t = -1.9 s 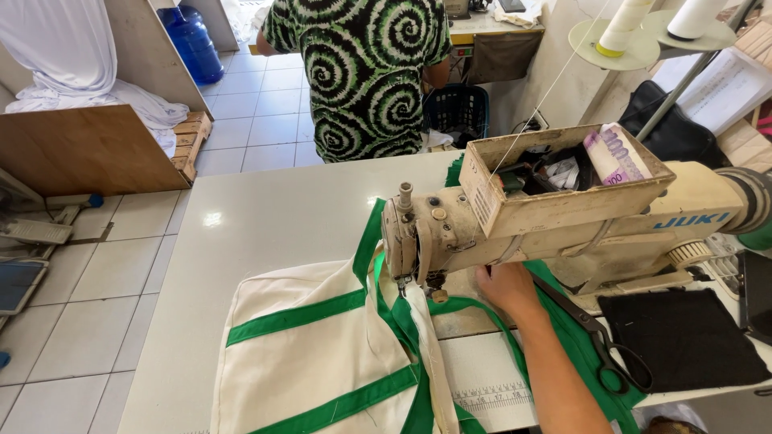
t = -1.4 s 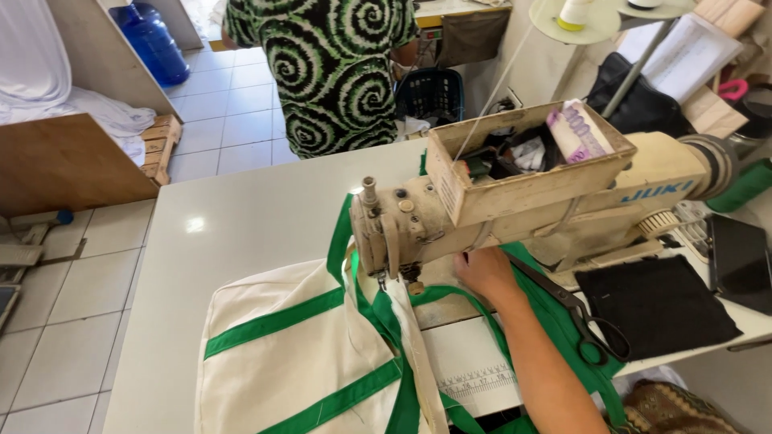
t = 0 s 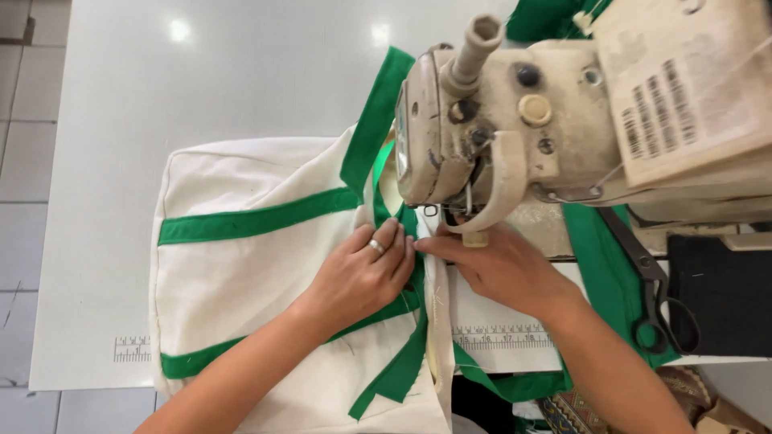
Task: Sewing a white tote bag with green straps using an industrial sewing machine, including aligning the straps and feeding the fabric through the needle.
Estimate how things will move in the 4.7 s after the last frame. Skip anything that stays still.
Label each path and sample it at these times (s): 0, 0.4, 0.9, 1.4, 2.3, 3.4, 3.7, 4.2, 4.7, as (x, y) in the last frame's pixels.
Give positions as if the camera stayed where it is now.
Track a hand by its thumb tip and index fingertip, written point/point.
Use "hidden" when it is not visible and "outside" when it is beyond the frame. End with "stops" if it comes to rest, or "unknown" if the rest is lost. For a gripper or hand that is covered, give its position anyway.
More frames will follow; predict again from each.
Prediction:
white tote bag with green straps: (296, 277) (296, 274) (296, 272) (296, 271) (295, 269) (295, 258) (290, 276) (298, 277) (300, 273)
left hand: (407, 259)/(414, 244) (402, 255)/(406, 229) (389, 228)/(395, 218) (396, 230)/(402, 222) (397, 234)/(412, 220) (373, 229)/(388, 222) (298, 356)/(291, 366) (376, 327)/(388, 310) (99, 227)/(159, 209)
right hand: (446, 249)/(422, 252) (451, 252)/(427, 259) (439, 258)/(421, 259) (440, 266)/(423, 268) (454, 251)/(430, 234) (442, 241)/(411, 221) (440, 328)/(407, 301) (472, 391)/(435, 367) (464, 387)/(435, 372)

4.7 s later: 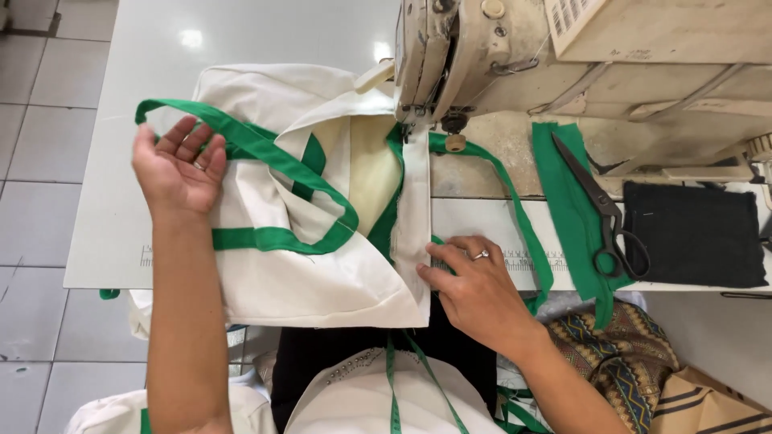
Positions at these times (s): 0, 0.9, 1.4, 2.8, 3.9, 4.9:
left hand: (148, 129)/(195, 124) (415, 302)/(386, 280) (412, 301)/(396, 281) (394, 236)/(389, 200) (397, 250)/(402, 237) (404, 231)/(405, 219)
right hand: (447, 282)/(422, 269) (418, 232)/(393, 236) (423, 237)/(422, 233) (447, 291)/(426, 294) (428, 286)/(418, 293) (430, 287)/(416, 296)

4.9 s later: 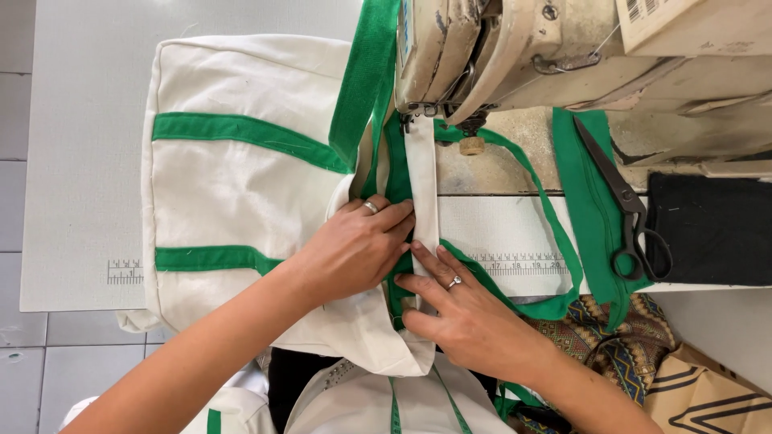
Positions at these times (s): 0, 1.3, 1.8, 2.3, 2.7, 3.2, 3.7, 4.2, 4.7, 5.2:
white tote bag with green straps: (289, 199) (285, 193) (286, 191) (285, 182) (281, 163) (281, 129) (285, 129) (283, 130) (287, 120) (288, 121)
left hand: (406, 242)/(406, 227) (393, 276)/(395, 256) (409, 254)/(415, 211) (400, 239)/(415, 207) (392, 207)/(412, 183) (390, 171)/(409, 155) (397, 210)/(409, 177) (391, 201)/(405, 164) (382, 198)/(407, 158) (382, 206)/(414, 157)
right hand: (437, 308)/(422, 319) (411, 316)/(415, 316) (402, 321)/(413, 314) (396, 322)/(413, 311) (398, 303)/(409, 292) (412, 265)/(393, 253) (405, 250)/(401, 247) (407, 257)/(399, 249) (434, 197)/(416, 163) (416, 166)/(417, 141)

